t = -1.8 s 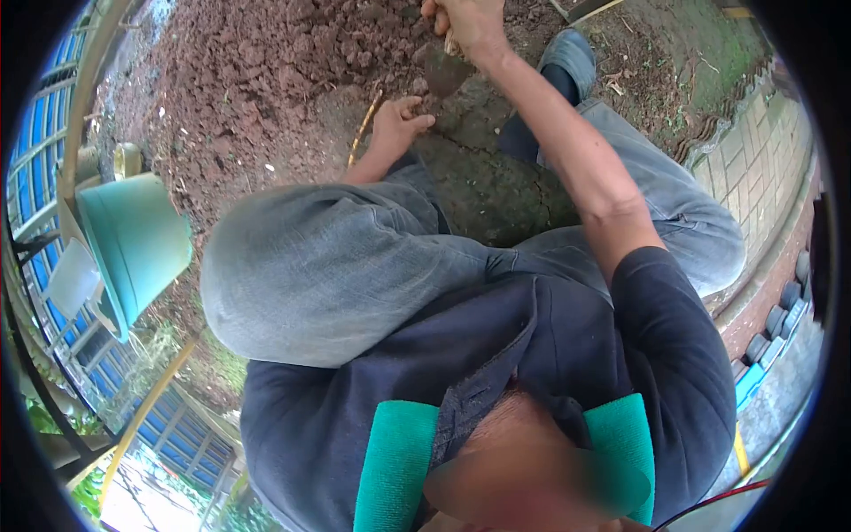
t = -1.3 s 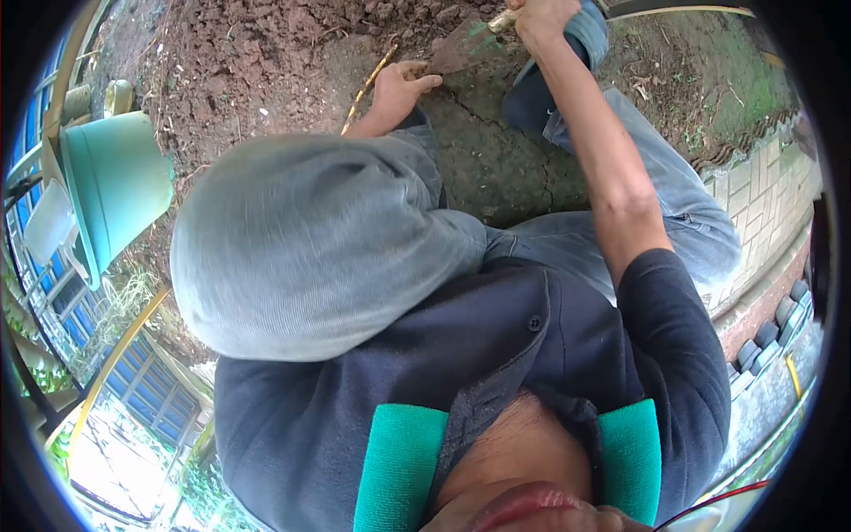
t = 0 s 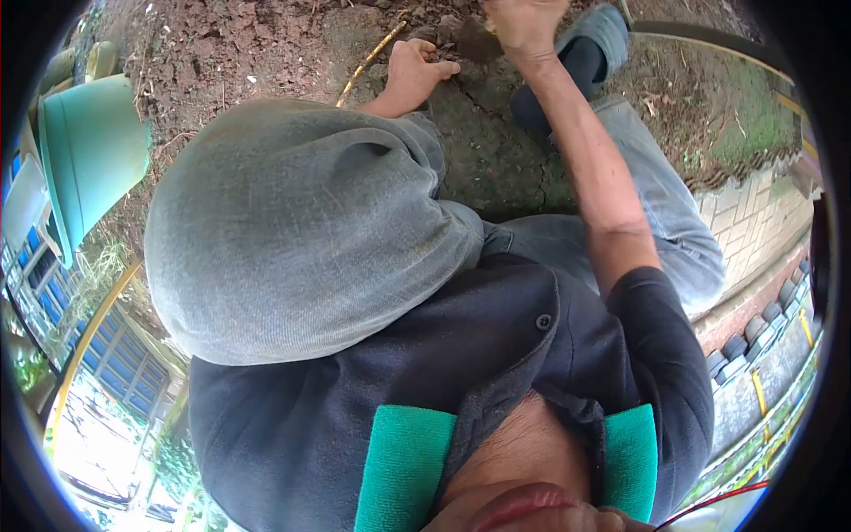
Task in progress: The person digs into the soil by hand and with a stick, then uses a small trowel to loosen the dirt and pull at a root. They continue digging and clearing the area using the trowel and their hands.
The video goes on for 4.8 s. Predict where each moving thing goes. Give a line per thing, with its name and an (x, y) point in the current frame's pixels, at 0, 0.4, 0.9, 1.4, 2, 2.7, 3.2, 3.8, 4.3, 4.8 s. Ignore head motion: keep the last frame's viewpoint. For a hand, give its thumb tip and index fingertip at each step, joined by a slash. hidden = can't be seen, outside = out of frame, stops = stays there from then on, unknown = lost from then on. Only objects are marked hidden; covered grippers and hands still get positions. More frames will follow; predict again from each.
small trowel with wooden handle: (485, 32) outside (448, 7) (505, 12) (513, 7) (519, 23) (530, 17) (536, 7) (531, 6) (513, 14)
left hand: (453, 67)/(431, 49) (446, 61)/(425, 47) (446, 61)/(430, 45) (451, 66)/(439, 53) (455, 28)/outside (474, 63)/(451, 29) (483, 48)/(468, 40) (478, 32)/(469, 38) (469, 44)/(462, 49) (460, 43)/(457, 48)

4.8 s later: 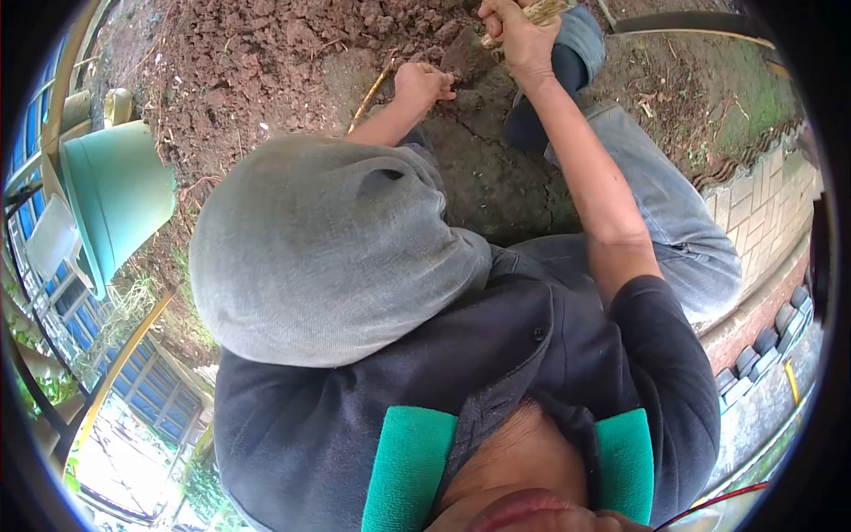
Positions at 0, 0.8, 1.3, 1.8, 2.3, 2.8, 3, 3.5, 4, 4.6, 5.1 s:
small trowel with wooden handle: (485, 44) (516, 115) (496, 125) (495, 122) (490, 116) (498, 100) (488, 105) (508, 138) (516, 141) (526, 144) (521, 156)
left hand: (450, 75)/(448, 81) (452, 121)/(436, 111) (462, 108)/(444, 93) (461, 109)/(448, 97) (437, 103)/(434, 96) (420, 81)/(421, 84) (433, 78)/(437, 86) (457, 96)/(452, 118) (501, 112)/(479, 121) (494, 117)/(477, 113) (495, 119)/(483, 132)
right hand: outside (520, 149)/(526, 130) (506, 169)/(517, 156) (502, 151)/(514, 154) (503, 145)/(519, 147) (507, 145)/(519, 136) (502, 153)/(507, 160) (531, 172)/(545, 170) (536, 184)/(541, 180) (542, 192)/(545, 183) (531, 198)/(533, 194)

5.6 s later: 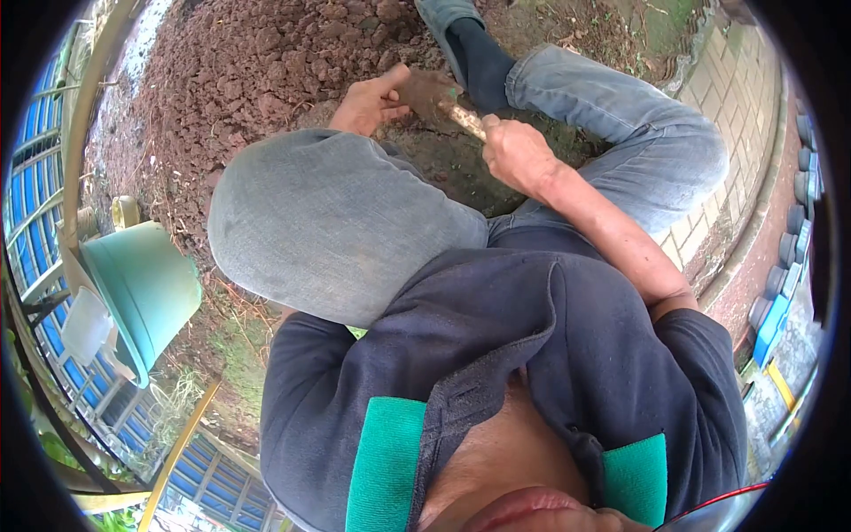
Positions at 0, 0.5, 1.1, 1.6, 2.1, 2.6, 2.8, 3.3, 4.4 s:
small trowel with wooden handle: (453, 110) (439, 138) (451, 73) (440, 77) (440, 93) (437, 91) (450, 89) (411, 116) (439, 140)
thin yellow-brown stick: (345, 118) (345, 118) (345, 118) (345, 118) (345, 118) (345, 118) (345, 118) (311, 168) hidden
left hand: (407, 78)/(404, 87) (414, 122)/(412, 120) (334, 37)/(315, 28) (423, 103)/(412, 102) (416, 111)/(404, 107) (412, 118)/(410, 112) (409, 111)/(403, 106) (326, 169)/(317, 174) (340, 127)/(338, 133)
right hand: (496, 146)/(497, 138) (499, 156)/(494, 146) (478, 105)/(488, 107) (461, 97)/(463, 93) (456, 105)/(458, 115) (450, 107)/(471, 119) (452, 113)/(469, 116) (410, 126)/(423, 151) (441, 151)/(457, 174)

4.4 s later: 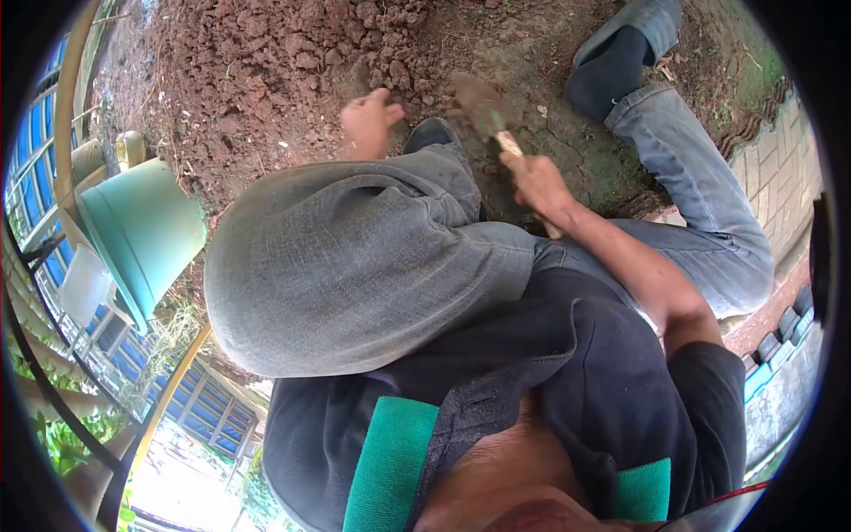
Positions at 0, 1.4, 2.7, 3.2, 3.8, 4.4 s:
small trowel with wooden handle: (503, 136) (517, 96) (551, 51) (518, 47) (500, 66) (503, 25)
left hand: (384, 88)/(380, 93) (481, 101)/(467, 91) (427, 63)/(423, 48) (465, 100)/(448, 79) (464, 97)/(450, 87) (463, 114)/(449, 98)
right hand: (503, 150)/(513, 179) (536, 121)/(546, 128) (574, 74)/(591, 84) (540, 103)/(553, 113) (518, 100)/(528, 119) (527, 87)/(539, 94)

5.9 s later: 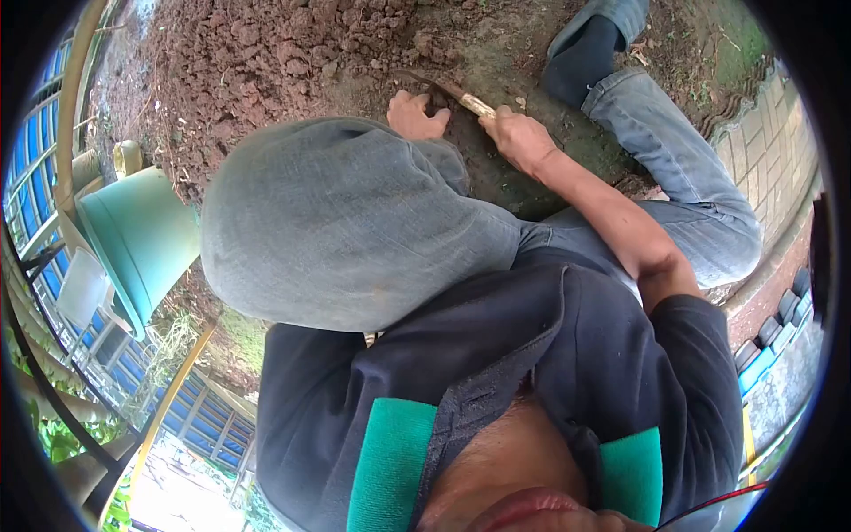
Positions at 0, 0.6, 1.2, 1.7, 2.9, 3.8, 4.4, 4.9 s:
small trowel with wooden handle: (467, 100) (468, 90) (468, 43) (474, 51) (499, 78) (500, 64) (490, 96) (525, 77)
left hand: (440, 105)/(430, 95) (434, 97)/(424, 89) (443, 105)/(432, 99) (438, 96)/(427, 97) (423, 48)/(406, 46) (468, 102)/(456, 92) (472, 111)/(459, 105) (502, 129)/(510, 113)
right hand: (485, 114)/(499, 116) (490, 114)/(505, 122) (483, 97)/(494, 95) (495, 76)/(518, 100) (509, 98)/(518, 126) (513, 102)/(524, 101) (507, 118)/(520, 127) (516, 104)/(520, 121)

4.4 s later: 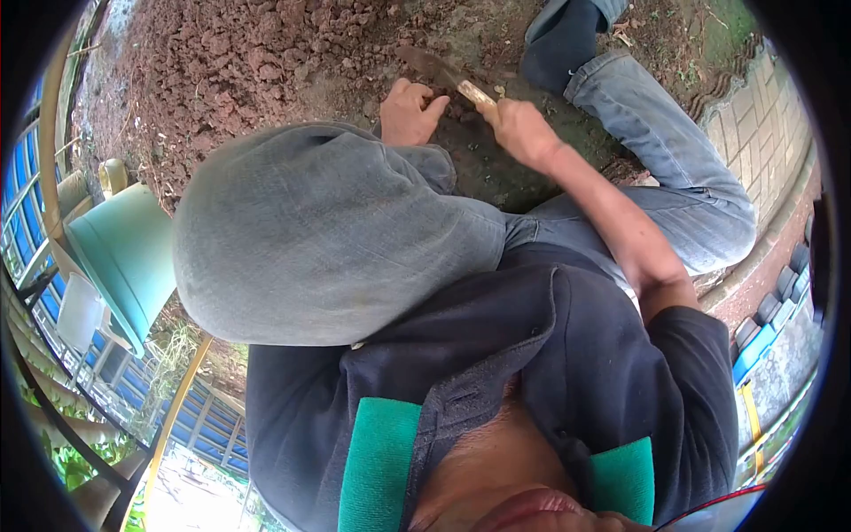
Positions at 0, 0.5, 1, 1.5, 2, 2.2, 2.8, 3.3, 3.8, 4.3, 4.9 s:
small trowel with wooden handle: (465, 88) (501, 66) (389, 90) (401, 101) (462, 21) (455, 77) (463, 67) (448, 68) (455, 72) (457, 55) (495, 13)
left hand: (449, 105)/(435, 99) (482, 120)/(489, 103) (281, 108)/(274, 107) (284, 77)/(271, 73) (312, 48)/(302, 49) (431, 84)/(413, 77) (428, 84)/(412, 73) (423, 81)/(416, 71) (417, 87)/(407, 73) (437, 86)/(428, 84) (429, 32)/(418, 16)
right hand: (484, 109)/(499, 117) (494, 94)/(499, 111) (400, 103)/(409, 134) (422, 117)/(438, 140) (480, 77)/(500, 87) (476, 104)/(494, 106) (477, 91)/(494, 111) (469, 92)/(480, 104) (474, 91)/(491, 113) (473, 85)/(489, 97) (505, 47)/(516, 74)

